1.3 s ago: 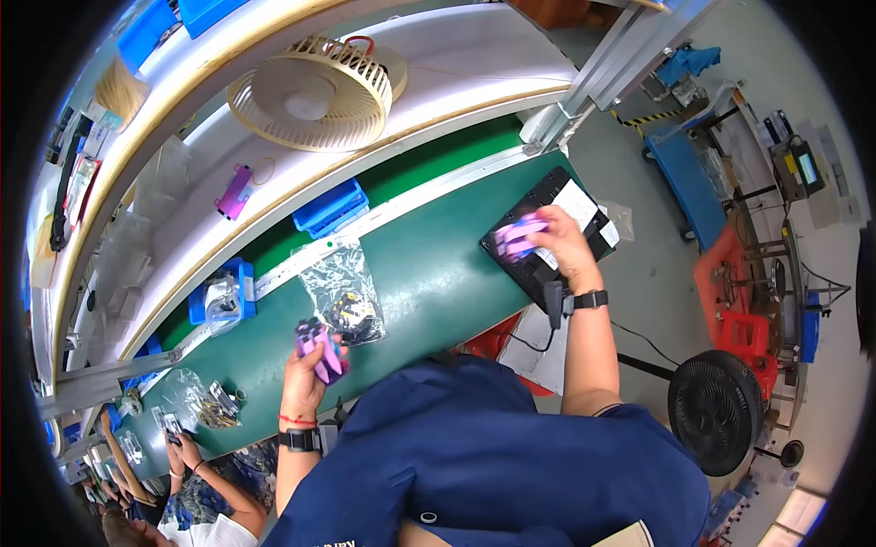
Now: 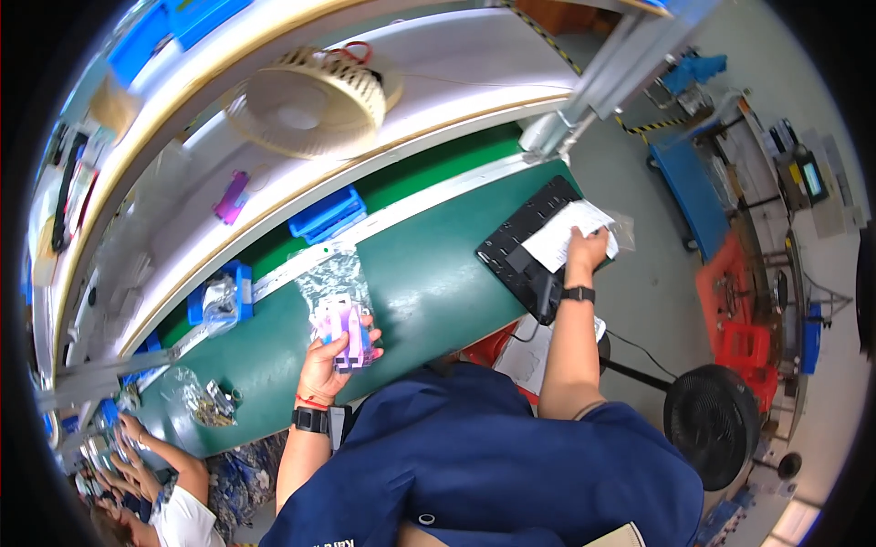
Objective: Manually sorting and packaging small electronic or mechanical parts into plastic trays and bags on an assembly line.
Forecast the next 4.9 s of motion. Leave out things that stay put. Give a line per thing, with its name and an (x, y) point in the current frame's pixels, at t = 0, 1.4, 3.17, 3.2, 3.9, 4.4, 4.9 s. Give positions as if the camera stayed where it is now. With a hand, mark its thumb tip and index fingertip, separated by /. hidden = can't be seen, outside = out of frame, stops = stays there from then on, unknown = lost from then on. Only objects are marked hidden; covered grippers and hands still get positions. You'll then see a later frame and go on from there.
bunch of pink and purple adhesive strips: (345, 335) (250, 382) stops
white paper sheet: (564, 235) (259, 381) (249, 387) stops
clear zip bag of dark and gold parts: (219, 299) (200, 316) (403, 317) (403, 318) (415, 322) stops
left hand: (345, 335)/(355, 311) (265, 382)/(236, 385) (374, 304)/(375, 301) (375, 306)/(376, 303) (383, 312)/(380, 309) (387, 311)/(383, 309) (392, 310)/(388, 307)
right hand: (572, 229)/(598, 229) (277, 290)/(243, 274) (463, 281)/(461, 279) (464, 282)/(463, 279) stops

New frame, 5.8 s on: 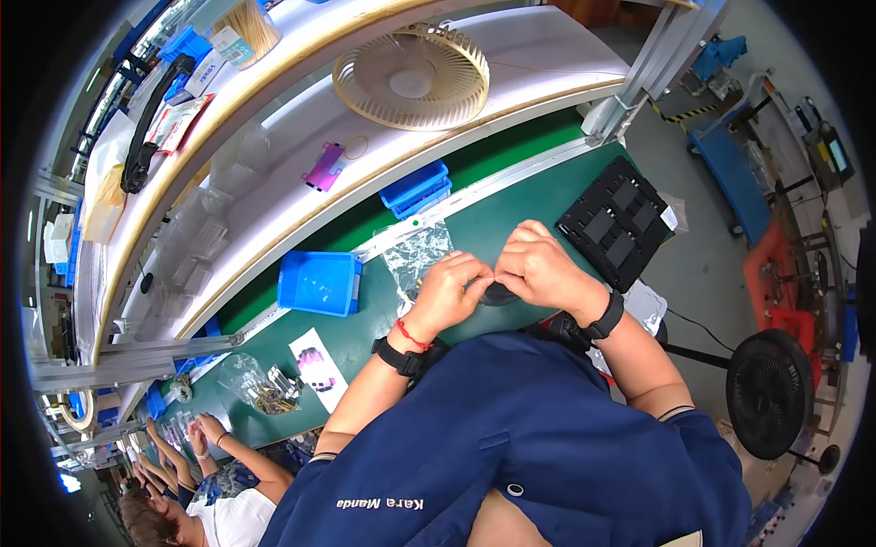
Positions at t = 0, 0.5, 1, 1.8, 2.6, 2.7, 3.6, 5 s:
clear zip bag of dark and gold parts: (498, 290) (501, 283) (503, 275) (588, 143) (525, 60) stops
blue plastic bin: (319, 283) (319, 283) (319, 283) (319, 283) (304, 285) (308, 285) (283, 289) (283, 289)
clear zip bag with white label: (418, 257) (418, 257) (418, 257) (418, 257) (418, 257) (418, 257) (411, 283) (300, 311)
left hand: (488, 281)/(486, 278) (475, 281)/(471, 278) (467, 274)/(464, 273) (407, 311)/(398, 300) (364, 305)/(336, 293) (357, 316)/(336, 301) (375, 291)/(366, 286) (336, 326)/(335, 325)
right hand: (503, 279)/(511, 275) (534, 265)/(537, 262) (544, 254)/(545, 252) (616, 94)/(606, 100) (431, 246)/(419, 227) (433, 244)/(418, 218) (436, 250)/(433, 244) (315, 274)/(306, 272)

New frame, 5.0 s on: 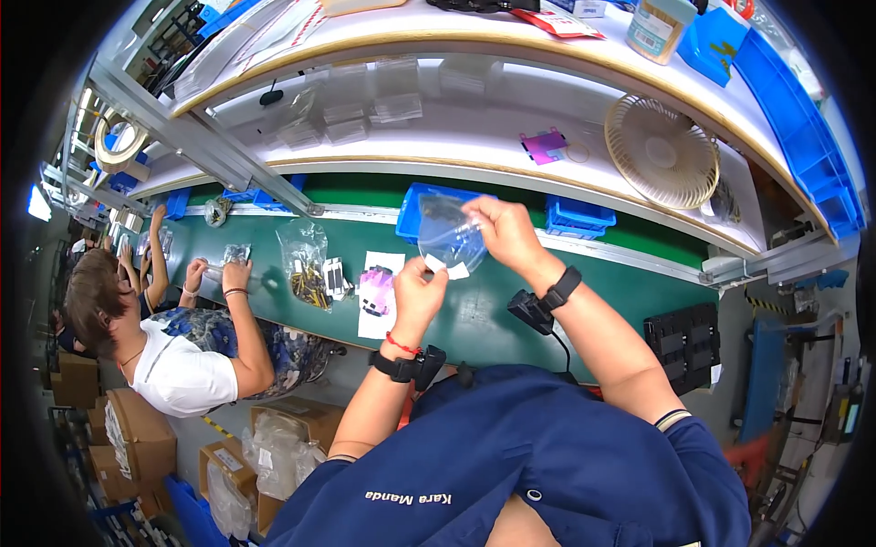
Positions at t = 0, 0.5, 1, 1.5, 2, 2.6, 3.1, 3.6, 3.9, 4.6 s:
stack of clear plastic trays: (469, 74) (469, 74) (467, 95) (465, 119) (463, 145) (458, 157) (458, 159) (459, 159) (459, 159) (464, 146)
clear plastic tray: hidden hidden hidden hidden hidden hidden hidden (557, 158) (558, 159) (571, 175)
left hand: (442, 269)/(440, 268) (431, 216)/(431, 217) (479, 95)/(467, 82) (459, 104)/(456, 102) (456, 159)/(445, 159) (445, 183)/(450, 181) (446, 185)/(452, 181) (446, 183)/(451, 180) (446, 184)/(451, 179) (454, 151)/(456, 155)
right hand: (473, 216)/(466, 208) (506, 162)/(518, 150) (477, 87)/(487, 69) (485, 121)/(488, 98) (489, 138)/(493, 132) (558, 133)/(575, 126) (537, 136)/(556, 119) (545, 194)/(575, 176) (547, 195)/(577, 178) (553, 212)/(597, 183)

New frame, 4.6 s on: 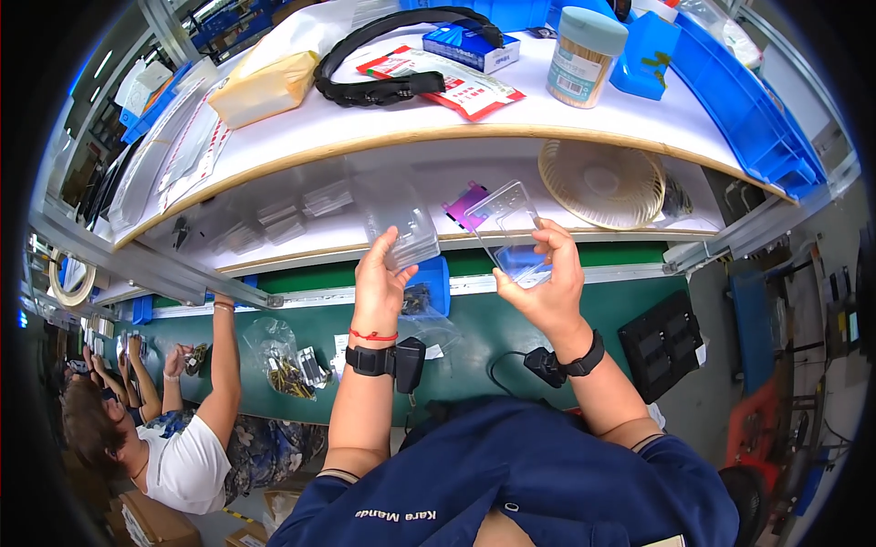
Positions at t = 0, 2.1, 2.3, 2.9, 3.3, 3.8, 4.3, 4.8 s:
clear plastic tray: (512, 232) (503, 286) (503, 291) (505, 291) (514, 291) (514, 309) (513, 306) (491, 311)
clear plastic tray lid: hidden hidden hidden hidden hidden (592, 291) (575, 289) (533, 302)
left hand: (391, 230)/(394, 230) (471, 296)/(485, 285) (477, 302)/(493, 293) (478, 311)/(498, 306) (500, 325)/(505, 311) (483, 323)/(481, 322) (486, 320)/(484, 318) (463, 322)/(465, 322)
right hand: (502, 274)/(539, 235) (499, 332)/(507, 279) (501, 342)/(510, 286) (497, 353)/(511, 291) (505, 345)/(525, 288) (583, 316)/(596, 260) (556, 332)/(605, 274) (529, 347)/(561, 276)

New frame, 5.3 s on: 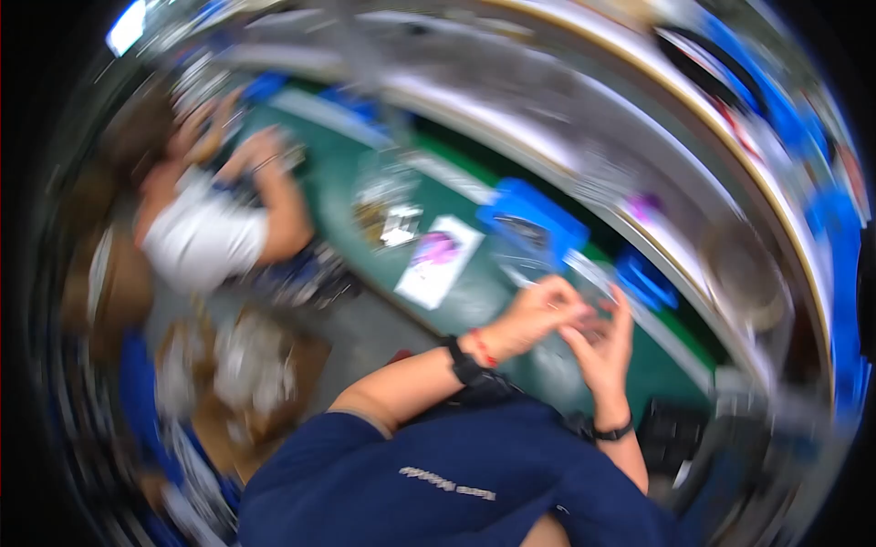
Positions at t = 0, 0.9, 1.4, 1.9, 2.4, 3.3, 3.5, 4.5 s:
clear plastic tray: (586, 284) (403, 419) (322, 463) hidden hidden hidden hidden hidden
clear plastic tray lid: (593, 287) (404, 417) (324, 461) hidden hidden hidden hidden hidden
orange plastic stool: hidden (400, 430) (400, 430) (400, 430) (417, 424) hidden hidden (435, 381)
left hand: (580, 307)/(576, 308) (393, 431)/(400, 428) (318, 474)/(320, 471) (421, 417)/(426, 416) (427, 375)/(424, 374) (456, 404)/(462, 398) (457, 411)/(464, 406) (371, 339)/(370, 332)
right hand: (562, 333)/(614, 288) (417, 406)/(411, 400) (442, 405)/(433, 393) (482, 406)/(476, 387) (576, 417)/(581, 401) (602, 423)/(600, 435) (601, 423)/(599, 434) (506, 481)/(518, 476)

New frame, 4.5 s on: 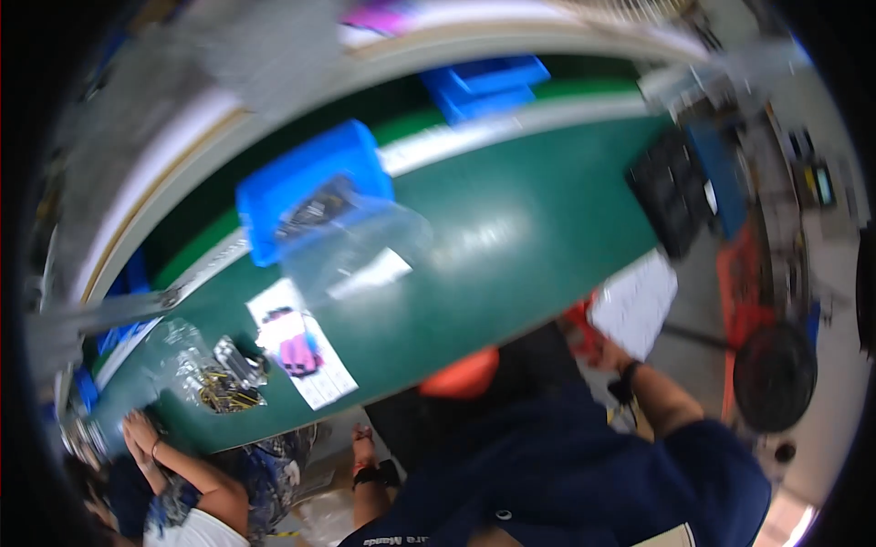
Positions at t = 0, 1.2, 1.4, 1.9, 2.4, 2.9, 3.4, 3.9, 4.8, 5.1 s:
bunch of pink and purple adhesive strips: (293, 345) (293, 345) (293, 345) (293, 345) (293, 345) (293, 345) (305, 336) (301, 325) (305, 338) (305, 338)
white paper sheet: (301, 347) (301, 347) (301, 347) (301, 347) (301, 347) (301, 347) (313, 335) (306, 324) (311, 341) (311, 341)
stack of clear plastic trays: (307, 40) (307, 40) (307, 40) (307, 40) (307, 40) (307, 40) (297, 25) (313, 26) (455, 108) (521, 228)
orange plastic stool: (458, 375) (467, 353) (460, 347) (472, 352) (472, 352) hidden hidden hidden hidden hidden
left hand: (382, 413)/(375, 408) (210, 446)/(197, 430) (189, 511)/(184, 502) (375, 413)/(370, 408) (408, 378)/(394, 367) (396, 341)/(367, 328) (367, 338)/(353, 320) (349, 336)/(337, 319) (399, 310)/(397, 281) (500, 298)/(449, 234)
right hand: (600, 369)/(602, 351) (581, 351)/(579, 351) (548, 330)/(537, 327) (586, 302)/(590, 303) (587, 294)/(594, 285) (306, 113)/outside (317, 72)/outside (342, 76)/outside (488, 195)/(556, 108) (551, 267)/(561, 222)

